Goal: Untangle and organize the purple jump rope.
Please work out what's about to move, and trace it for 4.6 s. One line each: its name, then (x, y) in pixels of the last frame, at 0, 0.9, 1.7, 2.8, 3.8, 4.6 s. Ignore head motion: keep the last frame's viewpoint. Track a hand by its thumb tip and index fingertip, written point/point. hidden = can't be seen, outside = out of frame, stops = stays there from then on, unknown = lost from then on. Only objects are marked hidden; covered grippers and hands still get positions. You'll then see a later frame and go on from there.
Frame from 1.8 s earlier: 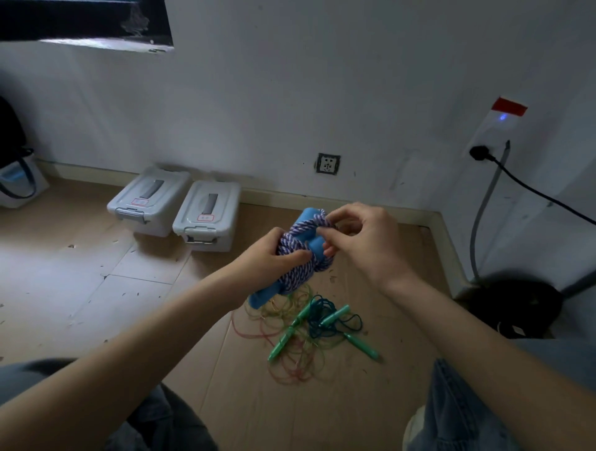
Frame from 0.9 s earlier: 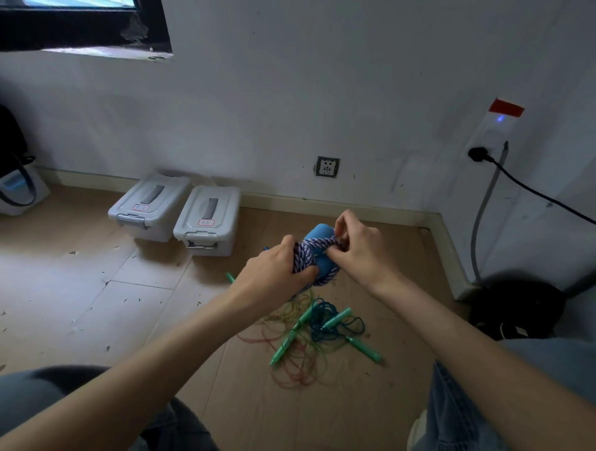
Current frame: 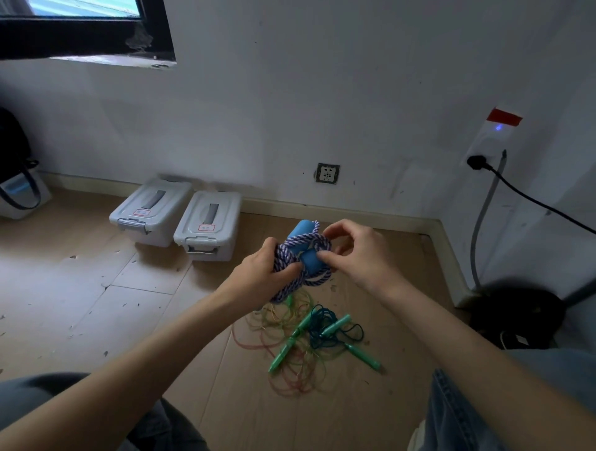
purple striped jump rope with blue handles: (300, 259) (300, 283) (312, 279) (313, 269) (313, 270) (356, 267)
left hand: (300, 260)/(285, 255) (307, 271)/(296, 270) (311, 281)/(296, 276) (315, 272)/(295, 259) (320, 240)/(313, 241) (351, 220)/(366, 244)
right hand: (317, 251)/(322, 234) (315, 251)/(316, 246) (326, 263)/(326, 261) (326, 243)/(333, 243) (320, 239)/(324, 262) (397, 217)/(414, 231)

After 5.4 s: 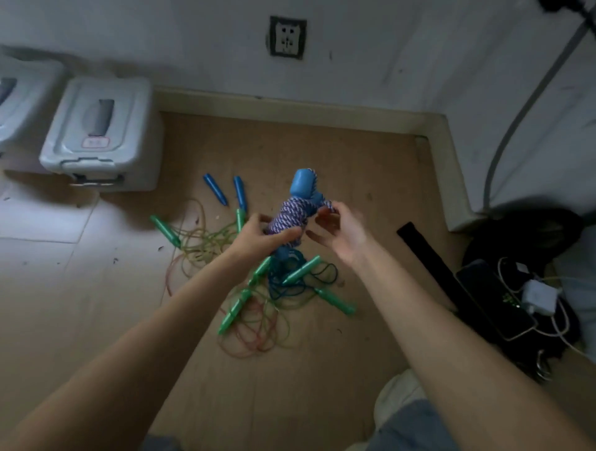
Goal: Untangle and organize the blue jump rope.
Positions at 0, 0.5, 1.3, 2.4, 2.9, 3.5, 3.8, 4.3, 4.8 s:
blue jump rope with green handles: (296, 274) (293, 271) (196, 204) (209, 361) (254, 300) (312, 422) (289, 369) (274, 333) (233, 401)
left hand: (298, 225)/(278, 224) (274, 288)/(277, 271) (97, 39)/(169, 112) (226, 244)/(261, 258) (194, 264)/(224, 223) (282, 401)/(290, 356) (210, 273)/(224, 298) (217, 229)/(240, 256) (102, 162)/(77, 183)
right hand: (327, 206)/(325, 209) (303, 266)/(301, 257) (257, 222)/(256, 205) (272, 270)/(256, 253) (360, 170)/(365, 170) (325, 228)/(323, 230) (311, 281)/(305, 292) (340, 295)/(310, 268) (317, 390)/(297, 371)

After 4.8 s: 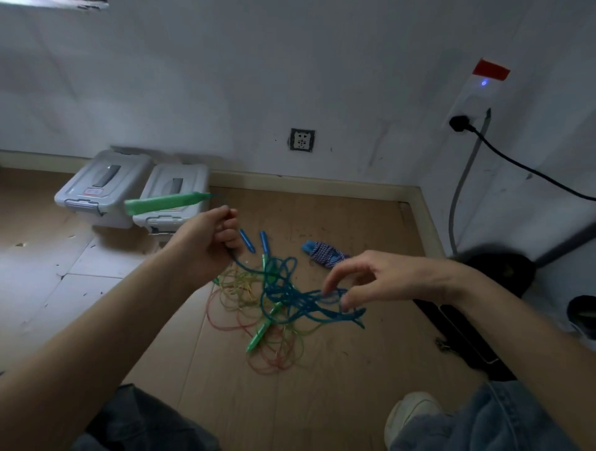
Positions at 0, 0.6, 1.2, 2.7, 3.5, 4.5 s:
blue jump rope with green handles: (294, 296) (323, 263) (288, 260) (281, 256) (320, 251) (362, 284)
left hand: (233, 208)/(234, 213) (313, 249)/(301, 242) (280, 254)/(284, 254) (269, 200)/(267, 203) (286, 239)/(277, 232) (238, 201)/(249, 193)
right hand: (328, 301)/(319, 296) (327, 233)/(323, 244) (362, 214)/(367, 228) (341, 264)/(327, 248) (357, 218)/(352, 224) (350, 265)/(338, 250)

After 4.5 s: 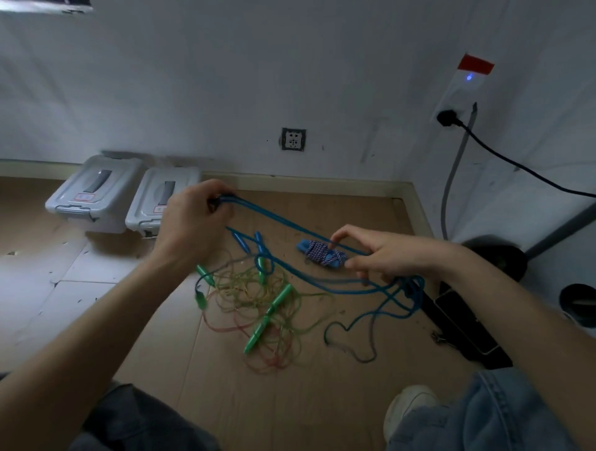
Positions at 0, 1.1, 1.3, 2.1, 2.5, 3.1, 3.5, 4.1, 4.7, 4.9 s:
blue jump rope with green handles: (354, 279) (328, 268) (326, 249) (226, 213) (286, 247) (331, 246) (324, 223) (277, 244) (279, 257) (288, 260)
left hand: (228, 200)/(239, 192) (307, 284)/(328, 266) (310, 241)/(328, 236) (181, 167)/(178, 171) (285, 184)/(301, 201) (287, 254)/(277, 204) (233, 237)/(234, 229) (222, 219)/(240, 204) (292, 217)/(294, 225) (303, 235)/(289, 243)
right hand: (342, 260)/(329, 246) (324, 209)/(324, 207) (344, 199)/(344, 198) (372, 256)/(362, 264) (290, 250)/(286, 240) (328, 202)/(320, 210) (408, 150)/(385, 182) (347, 225)/(352, 209) (297, 248)/(293, 237) (297, 253)/(288, 245)

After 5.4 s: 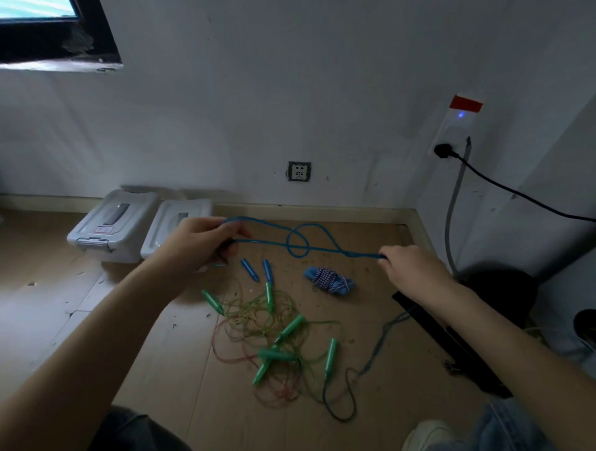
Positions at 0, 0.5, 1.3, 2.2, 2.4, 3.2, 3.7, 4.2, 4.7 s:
blue jump rope with green handles: (303, 244) (291, 290) (287, 295) (313, 300) (337, 316) (302, 333) (301, 337) (285, 372) (284, 359)
left hand: (242, 219)/(253, 236) (302, 221)/(314, 269) (297, 217)/(291, 289) (240, 289)/(223, 285) (301, 285)/(305, 252) (325, 292)/(326, 312) (319, 283)/(312, 310) (320, 293)/(311, 318) (292, 313)/(279, 340)
right hand: (377, 254)/(381, 263) (299, 297)/(289, 256) (304, 275)/(314, 274) (369, 211)/(390, 244) (336, 224)/(336, 262) (326, 235)/(311, 255) (314, 290)/(310, 306) (325, 324)/(322, 291) (348, 321)/(337, 279)

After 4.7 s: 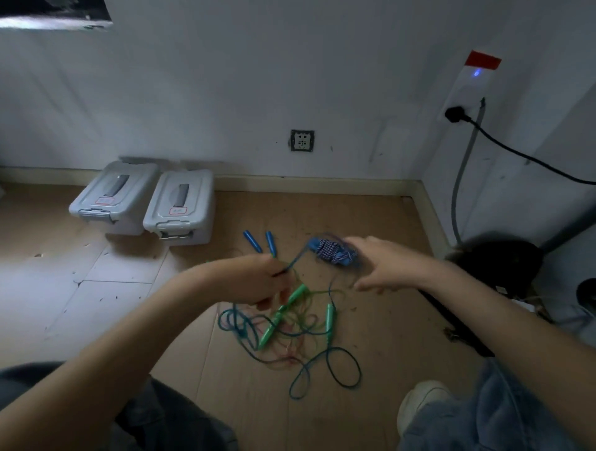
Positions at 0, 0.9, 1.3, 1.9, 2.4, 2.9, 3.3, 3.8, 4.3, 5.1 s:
blue jump rope with green handles: (287, 321) (295, 343) (318, 352) (309, 358) (315, 337) (312, 299) (313, 311) (314, 314) (311, 346) (299, 330)
left hand: (295, 276)/(282, 301) (314, 266)/(321, 286) (297, 280)/(289, 292) (300, 322)/(291, 327) (294, 317)/(302, 312) (298, 242)/(300, 199) (286, 253)/(285, 240) (273, 247)/(283, 226) (295, 312)/(314, 304) (250, 279)/(254, 271)
right hand: (351, 285)/(340, 245) (318, 288)/(318, 292) (351, 289)/(358, 305) (320, 327)/(330, 330) (323, 274)/(325, 275) (310, 221)/(319, 239) (313, 233)/(320, 260) (316, 236)/(324, 253) (321, 322)/(327, 319) (296, 279)/(305, 290)

